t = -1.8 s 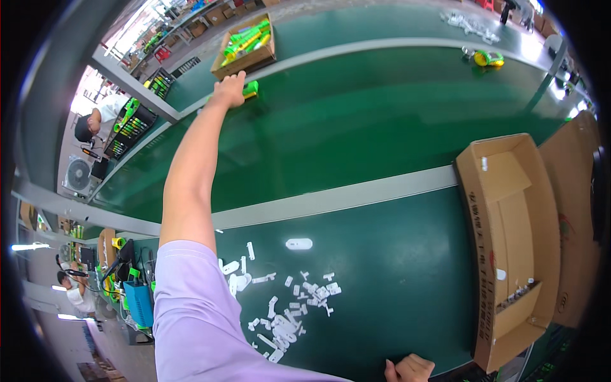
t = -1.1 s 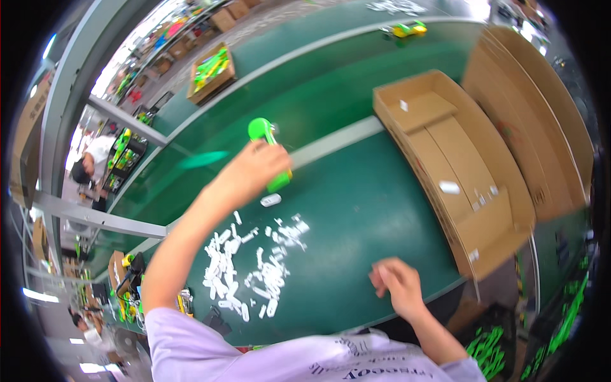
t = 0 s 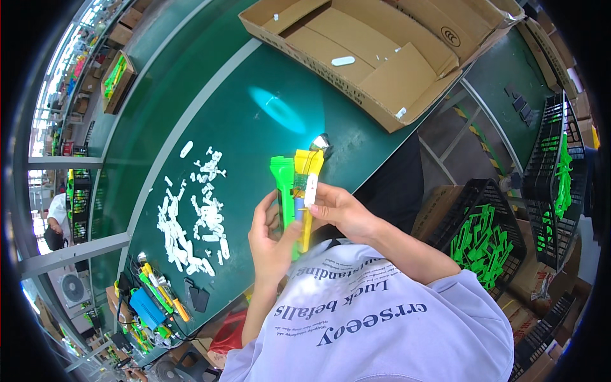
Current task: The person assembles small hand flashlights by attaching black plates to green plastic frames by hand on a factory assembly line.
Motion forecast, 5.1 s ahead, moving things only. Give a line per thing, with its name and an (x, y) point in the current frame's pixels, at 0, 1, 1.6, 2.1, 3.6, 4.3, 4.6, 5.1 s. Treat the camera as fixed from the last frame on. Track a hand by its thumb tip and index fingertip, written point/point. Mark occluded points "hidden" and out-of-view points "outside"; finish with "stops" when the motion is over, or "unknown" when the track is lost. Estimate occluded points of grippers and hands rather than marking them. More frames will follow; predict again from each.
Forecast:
green and yellow flashlight: (297, 199) (297, 198) (297, 202) (276, 221) (272, 217) (308, 213) stops
white oval plastic plate: hidden hidden hidden hidden (241, 210) (265, 197) (273, 196) (320, 207)
left hand: (299, 220)/(275, 192) (300, 212)/(283, 182) (305, 216)/(286, 180) (314, 205)/(299, 203) (244, 215)/(233, 199) (264, 210)/(257, 202) (265, 208)/(267, 191) (321, 214)/(313, 189)
right hand: (308, 204)/(295, 190) (309, 200)/(298, 191) (309, 210)/(298, 195) (313, 222)/(307, 197) (319, 216)/(321, 190) (336, 220)/(337, 189) stops

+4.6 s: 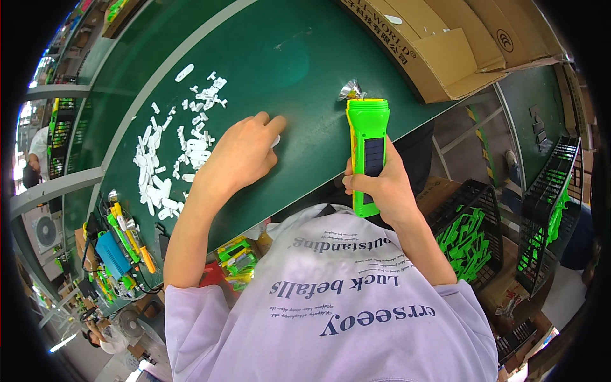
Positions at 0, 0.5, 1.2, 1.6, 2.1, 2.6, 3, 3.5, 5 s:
green and yellow flashlight: (368, 156) (373, 157) (377, 159) (377, 157) (374, 144) (384, 156) (379, 157) (377, 157) (366, 151)
white oval plastic plate: (277, 140) (341, 160) (346, 174) (350, 171) (350, 170) (371, 183) (364, 169) (355, 155) hidden
left hand: (264, 152)/(272, 133) (340, 169)/(337, 138) (343, 184)/(339, 151) (348, 186)/(345, 152) (348, 178)/(336, 143) (368, 197)/(365, 167) (362, 179)/(354, 146) (356, 163)/(346, 136) (382, 139)/(360, 130)
right hand: (348, 182)/(354, 145) (354, 185)/(354, 146) (359, 190)/(359, 141) (363, 189)/(356, 141) (354, 183)/(359, 136) (368, 189)/(365, 140) (360, 193)/(362, 138) (356, 190)/(361, 141) (345, 184)/(365, 164)

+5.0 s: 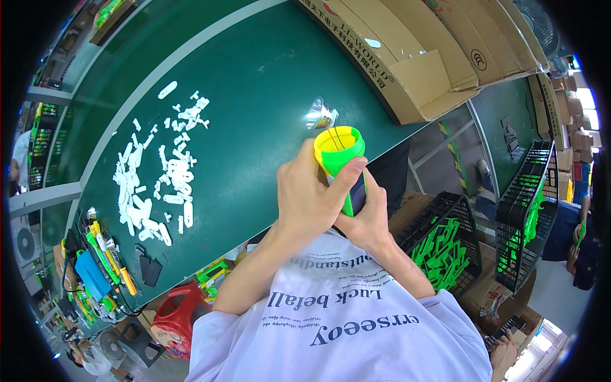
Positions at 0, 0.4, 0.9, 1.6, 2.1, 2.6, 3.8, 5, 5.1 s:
green and yellow flashlight: (344, 172) (337, 165) (409, 170) (449, 178) (438, 181) (455, 171) (442, 174) (415, 179) (410, 179)
white oval plastic plate: hidden hidden (418, 178) (460, 182) (447, 193) (462, 181) (454, 177) (430, 186) (422, 181)
small white switch button: hidden hidden hidden (434, 106) (421, 99) hidden hidden (459, 172) (444, 168)
left hand: (360, 160)/(338, 152) (358, 160)/(332, 153) (437, 82)/(418, 87) (358, 48)/(354, 39) (389, 95)/(392, 91) (381, 105)/(381, 104) (428, 161)/(442, 159) (404, 162)/(434, 114) (393, 164)/(418, 118)
right hand: (324, 204)/(342, 184) (317, 204)/(349, 166) (386, 200)/(381, 181) (448, 208)/(427, 186) (428, 219)/(414, 191) (449, 202)/(433, 176) (444, 206)/(417, 181) (402, 224)/(376, 196) (397, 222)/(372, 193)

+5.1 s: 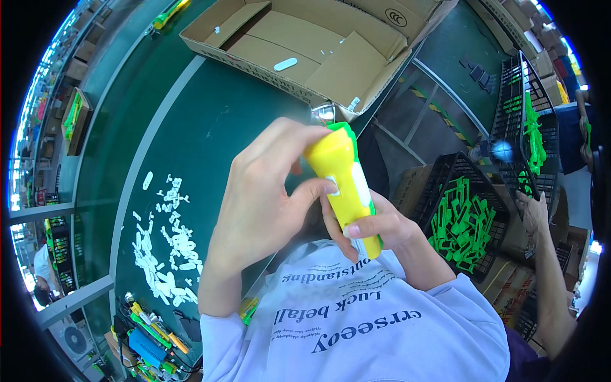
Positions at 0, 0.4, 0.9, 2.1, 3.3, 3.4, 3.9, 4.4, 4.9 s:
green and yellow flashlight: (347, 188) (336, 152) (330, 152) (335, 152) (330, 180) (336, 187) (347, 185) (337, 187) (266, 178)
white oval plastic plate: (361, 183) (352, 157) (347, 154) (350, 153) hidden hidden hidden (301, 203) (280, 207)
small white switch button: (331, 185) (328, 172) hidden hidden (302, 169) (315, 176) (309, 181) hidden hidden
left hand: (324, 182)/(320, 133) (320, 162)/(298, 140) (313, 164)/(300, 141) (319, 164)/(303, 140) (307, 208)/(295, 178) (320, 214)/(303, 172) (322, 218)/(302, 187) (302, 232)/(303, 217) (243, 216)/(284, 208)
right hand: (350, 232)/(326, 211) (338, 183)/(354, 137) (332, 178)/(348, 145) (338, 179)/(352, 143) (367, 172)/(369, 142) (377, 161)/(379, 145) (415, 132)/(388, 138) (416, 97)/(353, 98) (257, 188)/(271, 163)

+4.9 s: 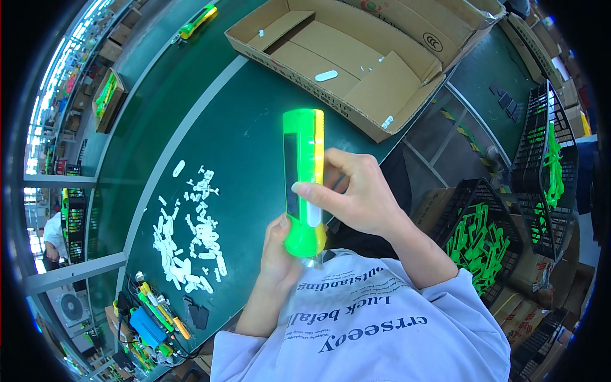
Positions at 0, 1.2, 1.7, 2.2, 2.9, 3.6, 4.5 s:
green and yellow flashlight: (305, 181) (310, 217) (336, 209) (340, 213) (343, 218) (350, 213) (346, 212)
small white switch button: hidden hidden (303, 208) (310, 214) (316, 220) (323, 213) (321, 211)
left hand: (276, 213)/(315, 212) (303, 242)/(282, 213) (311, 233)/(299, 205) (315, 239)/(306, 214) (323, 240)/(308, 216) (326, 238)/(318, 213) (324, 237)/(314, 212)
right hand: (298, 189)/(311, 168) (332, 233)/(311, 187) (405, 183)/(373, 177) (422, 186)/(382, 183) (436, 193)/(393, 190) (434, 182)/(396, 183) (435, 180)/(394, 185)

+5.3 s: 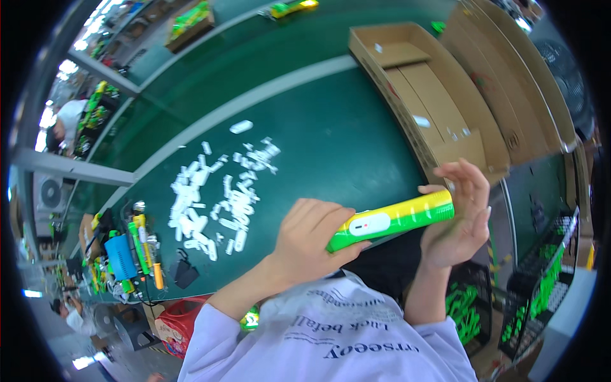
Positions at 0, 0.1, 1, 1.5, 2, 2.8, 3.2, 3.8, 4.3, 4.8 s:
green and yellow flashlight: (387, 221) (334, 139) (224, 80) (201, 70) stops
green and yellow flashlight: (293, 8) (293, 8) (297, 4) (327, 16) (381, 245) (369, 219) (375, 215) (377, 219) (373, 218) (379, 228)
left hand: (352, 232)/(347, 211) (314, 170)/(307, 164) (278, 18)/(267, 5) (285, 45)/(294, 28) (350, 221)/(385, 222) (354, 249)/(346, 209) (351, 239)/(344, 206) (352, 244)/(353, 215) (348, 240)/(348, 209) (358, 260)/(346, 215)
right hand: (485, 211)/(455, 173) (457, 182)/(447, 153) (377, 210)/(380, 203) (384, 207)/(384, 203) (390, 222)/(358, 222) (382, 214)/(365, 203) (377, 218)/(371, 201) (379, 223)/(373, 203) (386, 235)/(380, 206) (390, 260)/(387, 214)

